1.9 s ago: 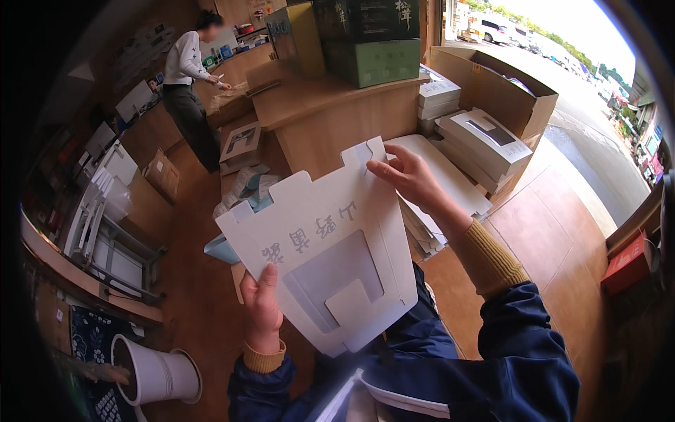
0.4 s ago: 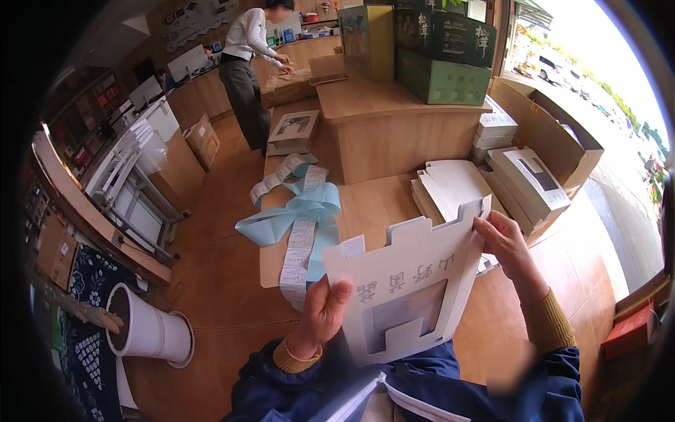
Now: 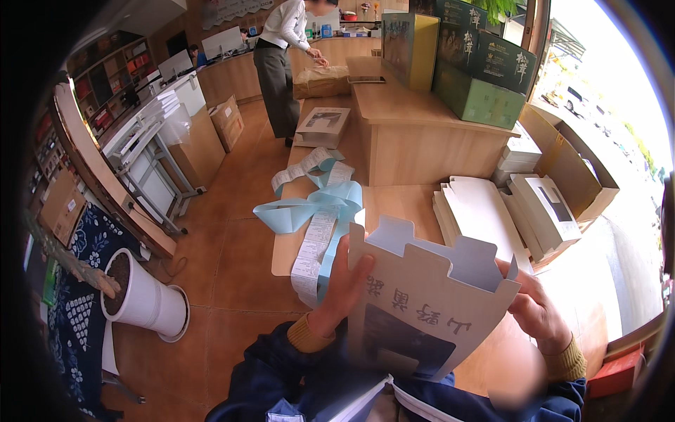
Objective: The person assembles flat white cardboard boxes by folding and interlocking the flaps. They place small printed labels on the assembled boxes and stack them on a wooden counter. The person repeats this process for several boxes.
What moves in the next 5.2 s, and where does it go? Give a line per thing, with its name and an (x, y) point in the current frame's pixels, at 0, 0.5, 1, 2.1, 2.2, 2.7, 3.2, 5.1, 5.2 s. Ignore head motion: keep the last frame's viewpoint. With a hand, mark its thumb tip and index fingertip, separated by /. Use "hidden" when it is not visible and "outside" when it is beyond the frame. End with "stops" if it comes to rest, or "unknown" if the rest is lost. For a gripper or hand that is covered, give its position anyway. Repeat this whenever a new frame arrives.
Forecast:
white cardboard box with window: (422, 306) (406, 261) (412, 262) (428, 302) (429, 302) (428, 309) (424, 309) (417, 317) (417, 318)
left hand: (369, 256)/(361, 230) (352, 199)/(350, 194) (375, 268)/(363, 246) (378, 234)/(379, 227) (379, 234)/(381, 227) (381, 240)/(381, 230) (381, 252)/(385, 238) (394, 287)/(395, 277) (393, 287)/(394, 277)
right hand: (511, 283)/(485, 256) (439, 282)/(453, 247) (458, 273)/(456, 256) (507, 256)/(490, 249) (508, 257)/(492, 249) (505, 267)/(501, 252) (495, 260)/(484, 239) (461, 300)/(452, 286) (461, 303)/(452, 286)

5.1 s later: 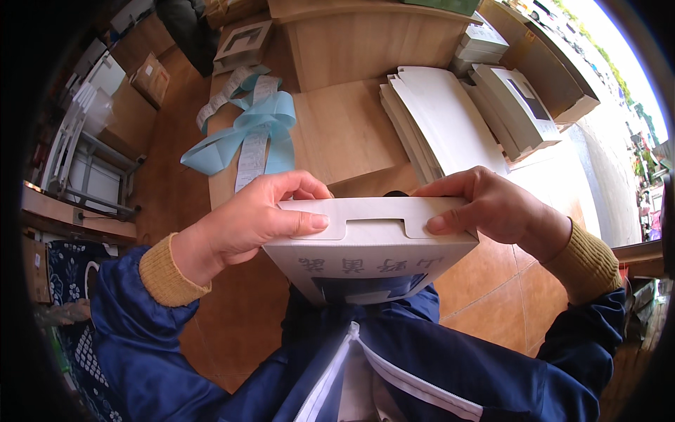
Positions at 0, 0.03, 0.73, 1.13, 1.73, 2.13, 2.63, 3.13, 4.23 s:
white cardboard box with window: (371, 253) (371, 254) (362, 255) (356, 263) (375, 240) (412, 74) (339, 171) (404, 143) (368, 228)
left hand: (329, 221)/(332, 202) (329, 222)/(331, 203) (325, 220)/(321, 202) (314, 249)/(327, 224) (310, 175)/(312, 131) (343, 201)/(329, 172) (295, 191)/(288, 173) (353, 210)/(322, 176) (271, 174)/(265, 169)
right hand: (428, 225)/(414, 202) (429, 228)/(415, 202) (424, 226)/(413, 197) (436, 255)/(407, 219) (436, 225)/(421, 160) (506, 153)/(494, 133) (450, 216)/(425, 198) (416, 236)/(442, 204) (312, 152)/(316, 143)

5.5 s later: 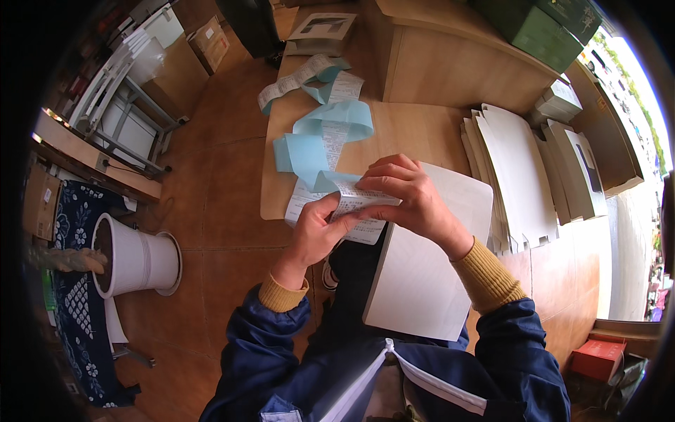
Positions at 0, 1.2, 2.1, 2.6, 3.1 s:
blue backing strip of labels: (322, 153) (337, 159) stops
small printed label: (361, 199) (442, 202) (439, 254) (443, 255) (429, 250)
left hand: (360, 215)/(362, 200) (431, 196)/(422, 208) (419, 238)/(413, 240) (424, 241)/(418, 249) (419, 246)/(413, 222)
right hand: (370, 209)/(366, 186) (458, 233)/(474, 191) (457, 258)/(453, 266) (459, 260)/(456, 267) (444, 256)/(448, 263)

